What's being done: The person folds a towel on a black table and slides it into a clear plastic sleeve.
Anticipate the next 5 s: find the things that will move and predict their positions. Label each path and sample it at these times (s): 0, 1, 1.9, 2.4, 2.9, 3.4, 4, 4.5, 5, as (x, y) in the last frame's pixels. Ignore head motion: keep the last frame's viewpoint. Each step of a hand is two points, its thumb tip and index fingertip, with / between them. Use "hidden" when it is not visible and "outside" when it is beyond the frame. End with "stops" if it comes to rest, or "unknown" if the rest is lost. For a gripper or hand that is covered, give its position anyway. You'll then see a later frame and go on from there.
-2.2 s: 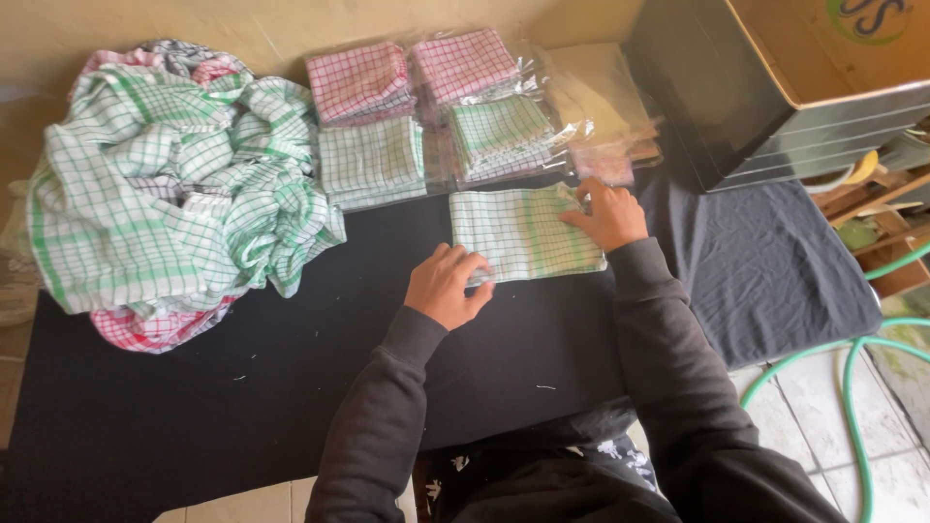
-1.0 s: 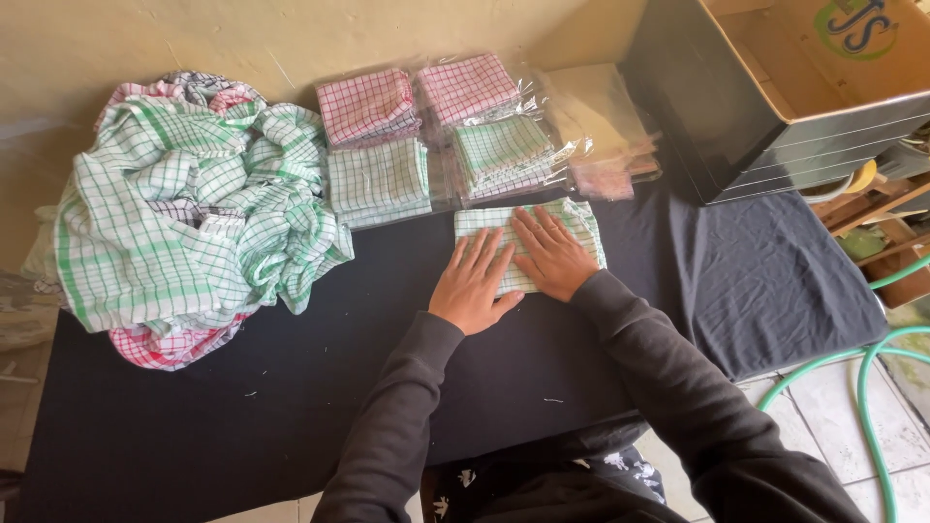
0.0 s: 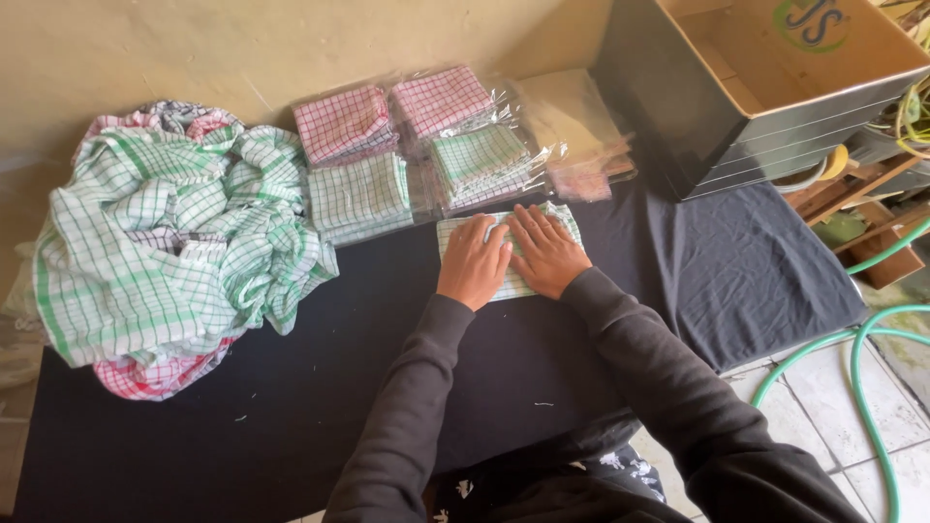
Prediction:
green and white checked towel: (511, 253) (507, 252) (504, 254) (513, 249) (523, 249) (530, 239) (539, 248) stops
left hand: (508, 248)/(502, 229) (494, 256)/(474, 220) (457, 251)/(442, 222) (455, 255)/(425, 233) (478, 258)/(465, 214) (525, 275)/(519, 227) (520, 289)/(527, 268) (534, 283)/(552, 263) (539, 290)/(556, 267)
right hand: (506, 259)/(507, 219) (519, 251)/(528, 208) (528, 249)/(532, 207) (459, 255)/(464, 215) (490, 231)/(481, 221) (519, 211)/(515, 214) (539, 238)/(552, 225) (565, 227)/(569, 240) (564, 233)/(578, 239)

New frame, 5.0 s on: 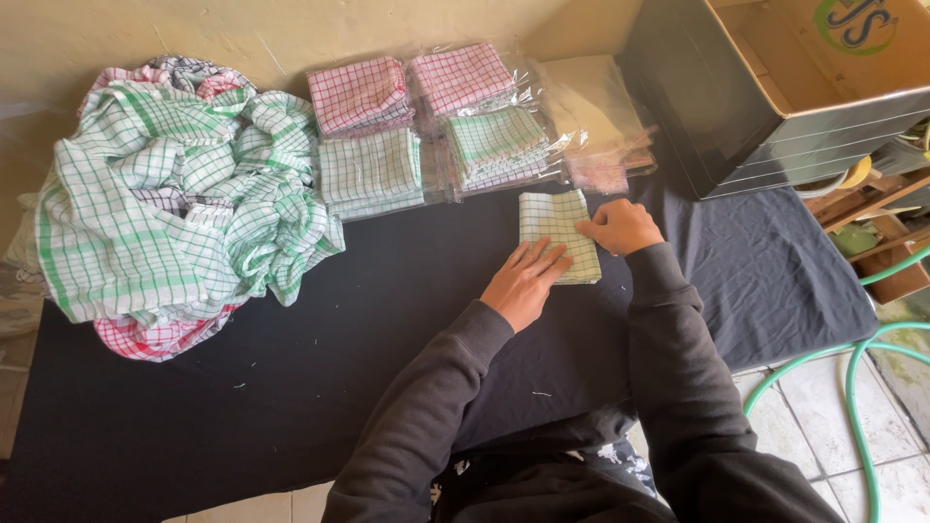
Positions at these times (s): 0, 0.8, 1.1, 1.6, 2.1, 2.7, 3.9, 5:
clear plastic sleeve: hidden hidden hidden (591, 113) (596, 120) (602, 98) (509, 212) (506, 222)
left hand: (551, 283)/(570, 261) (573, 308)/(580, 273) (573, 303)/(581, 268) (501, 237)/(502, 229) (508, 242)/(506, 237) (510, 246)/(508, 241) (458, 213)/(455, 207) (451, 205)/(459, 206)
right hand: (580, 226)/(594, 234) (539, 235)/(515, 211) (543, 226)/(518, 203) (608, 154)/(608, 126) (611, 149)/(614, 125) (647, 138)/(649, 97) (559, 177)/(560, 175) (553, 190)/(537, 200)

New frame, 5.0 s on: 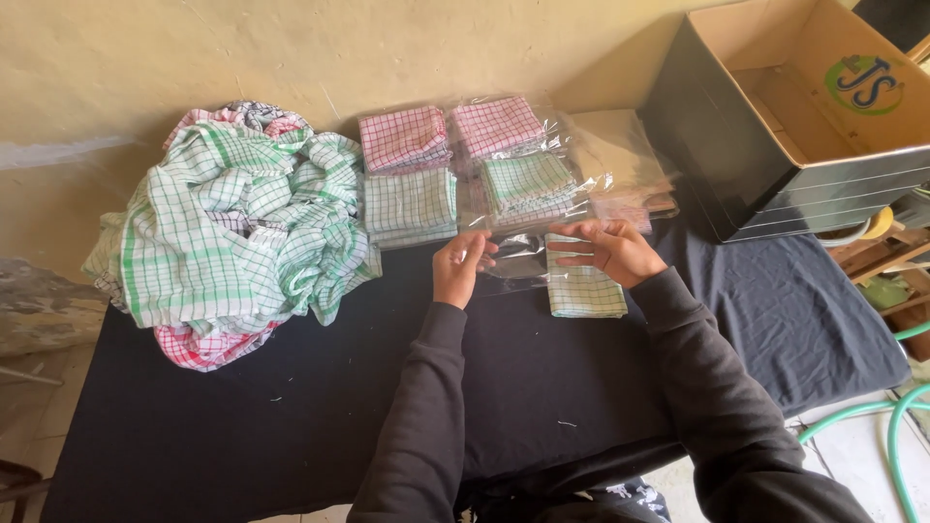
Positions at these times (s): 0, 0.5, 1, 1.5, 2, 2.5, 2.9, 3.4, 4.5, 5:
clear plastic sleeve: (535, 253) (530, 259) (521, 266) (518, 272) (505, 215) (478, 246) (467, 252) (481, 250) (447, 247) (452, 248)
left hand: (483, 236)/(490, 237) (469, 232)/(478, 225) (462, 233)/(464, 231) (456, 232)/(460, 231) (439, 225)/(426, 213) (446, 241)/(453, 210) (439, 238)/(432, 211) (481, 244)/(469, 210) (444, 230)/(402, 211) (455, 234)/(409, 209)
right hand: (580, 225)/(564, 233) (578, 242)/(545, 236) (580, 242)/(544, 247) (578, 246)/(540, 248) (587, 222)/(557, 194) (504, 303)/(473, 280) (522, 301)/(483, 261) (506, 282)/(498, 238) (602, 238)/(619, 231) (584, 256)/(606, 249)

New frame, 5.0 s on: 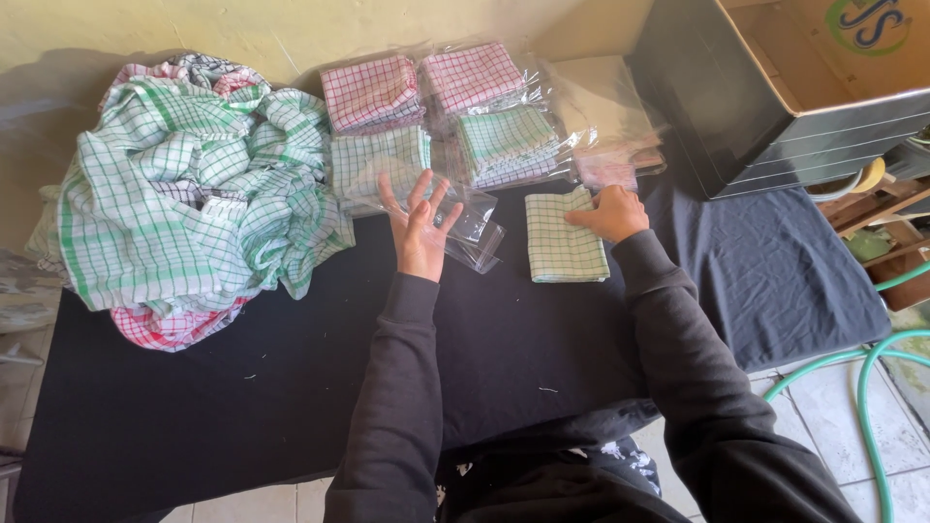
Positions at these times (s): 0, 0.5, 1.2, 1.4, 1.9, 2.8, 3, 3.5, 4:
green and white checked towel: (565, 235) (568, 232) (516, 255) (510, 245) (502, 249) (504, 260) (504, 261) (503, 266) (502, 269)
clear plastic sleeve: (427, 215) (424, 214) (420, 207) (427, 201) (423, 180) (437, 177) (436, 180) (441, 195) (440, 191)
left hand: (429, 200)/(380, 173) (424, 201)/(376, 173) (420, 205)/(388, 177) (422, 201)/(398, 170) (451, 213)/(429, 164) (470, 221)/(460, 168) (473, 223)/(468, 170) (454, 225)/(476, 182) (446, 216)/(461, 173)
right hand: (568, 219)/(592, 211) (564, 214)/(576, 211) (504, 223)/(509, 235) (502, 211)/(510, 228) (490, 217)/(503, 237) (511, 209)/(496, 227) (510, 206)/(497, 230) (501, 210)/(488, 232) (493, 210)/(486, 242)

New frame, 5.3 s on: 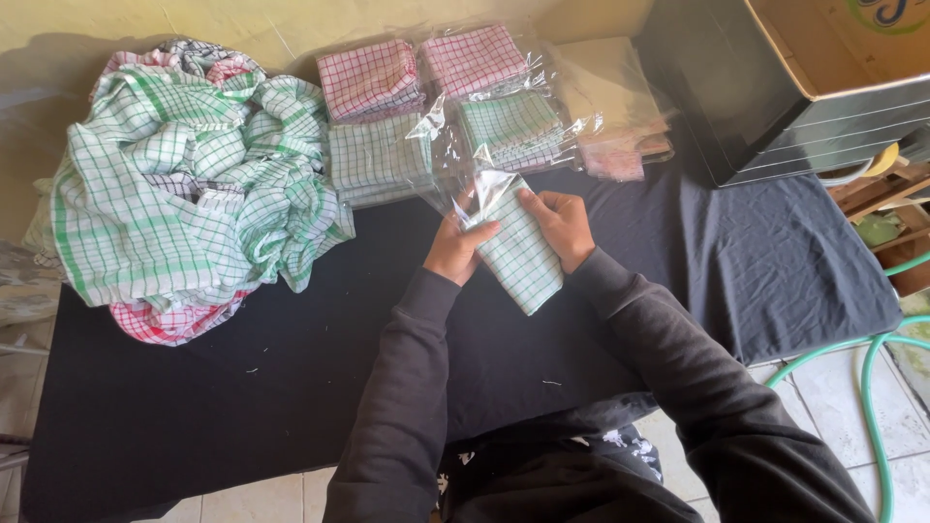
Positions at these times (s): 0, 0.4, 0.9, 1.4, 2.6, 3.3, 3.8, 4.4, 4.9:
green and white checked towel: (513, 244) (507, 246) (512, 248) (515, 238) (495, 219) (490, 212) (490, 210) (461, 203) (459, 200)
clear plastic sleeve: (453, 157) (450, 159) (459, 162) (450, 164) (445, 180) (444, 177) (457, 177) (446, 191) (446, 187)
left hand: (503, 226)/(487, 177) (485, 223)/(474, 179) (478, 219)/(469, 187) (475, 213)/(472, 176) (446, 192)/(464, 169) (437, 190)/(463, 171) (442, 189)/(465, 169) (429, 184)/(444, 175) (407, 179)/(443, 166)
right hand: (524, 189)/(524, 210) (534, 195)/(520, 190) (543, 197)/(531, 201) (518, 203)/(521, 223) (527, 204)/(532, 190) (523, 204)/(527, 198) (521, 202)/(527, 198) (501, 243)/(495, 204) (495, 237)/(473, 204)

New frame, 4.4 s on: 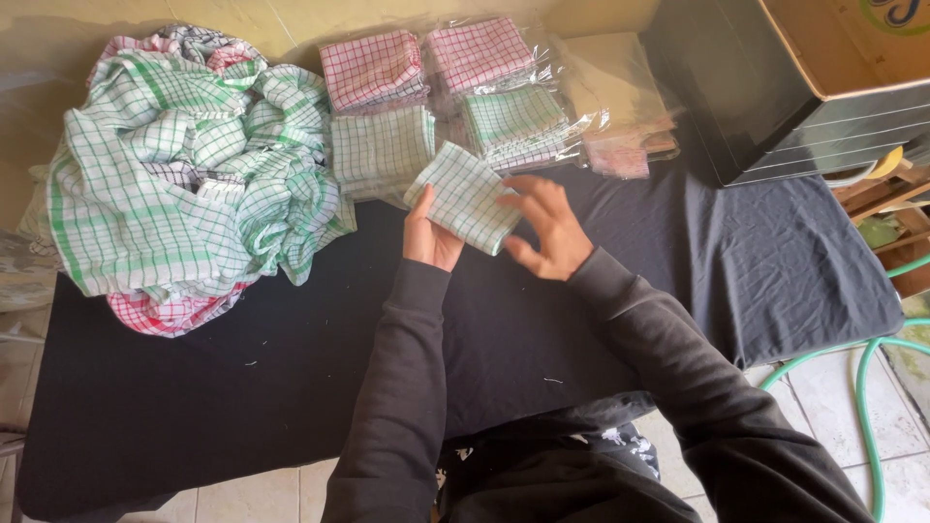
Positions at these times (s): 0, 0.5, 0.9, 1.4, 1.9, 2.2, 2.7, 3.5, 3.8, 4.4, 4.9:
green and white checked towel: (465, 198) (463, 195) (470, 183) (452, 208) (445, 202) (459, 192) (455, 204) (503, 181) (507, 174) (500, 176) (486, 187)
clear plastic sleeve: (450, 186) (450, 182) (453, 174) (442, 198) (438, 196) (451, 184) (449, 199) (506, 181) (510, 175) (505, 180) (489, 190)
left hand: (432, 178)/(448, 169) (411, 172)/(448, 160) (400, 182)/(459, 161) (426, 177)/(432, 163) (437, 180)/(447, 166) (454, 184)/(465, 170) (447, 182)/(464, 167) (460, 181)/(456, 162) (481, 187)/(467, 164) (473, 188)/(472, 160) (477, 185)/(460, 160)
right hand: (505, 239)/(500, 199) (498, 233)/(477, 199) (505, 217)/(489, 185) (488, 239)/(457, 225) (485, 234)/(466, 212) (491, 224)/(470, 202) (488, 235)/(468, 203) (520, 187)/(514, 180) (527, 196)/(521, 189) (520, 206)/(510, 197) (534, 213)/(524, 219)

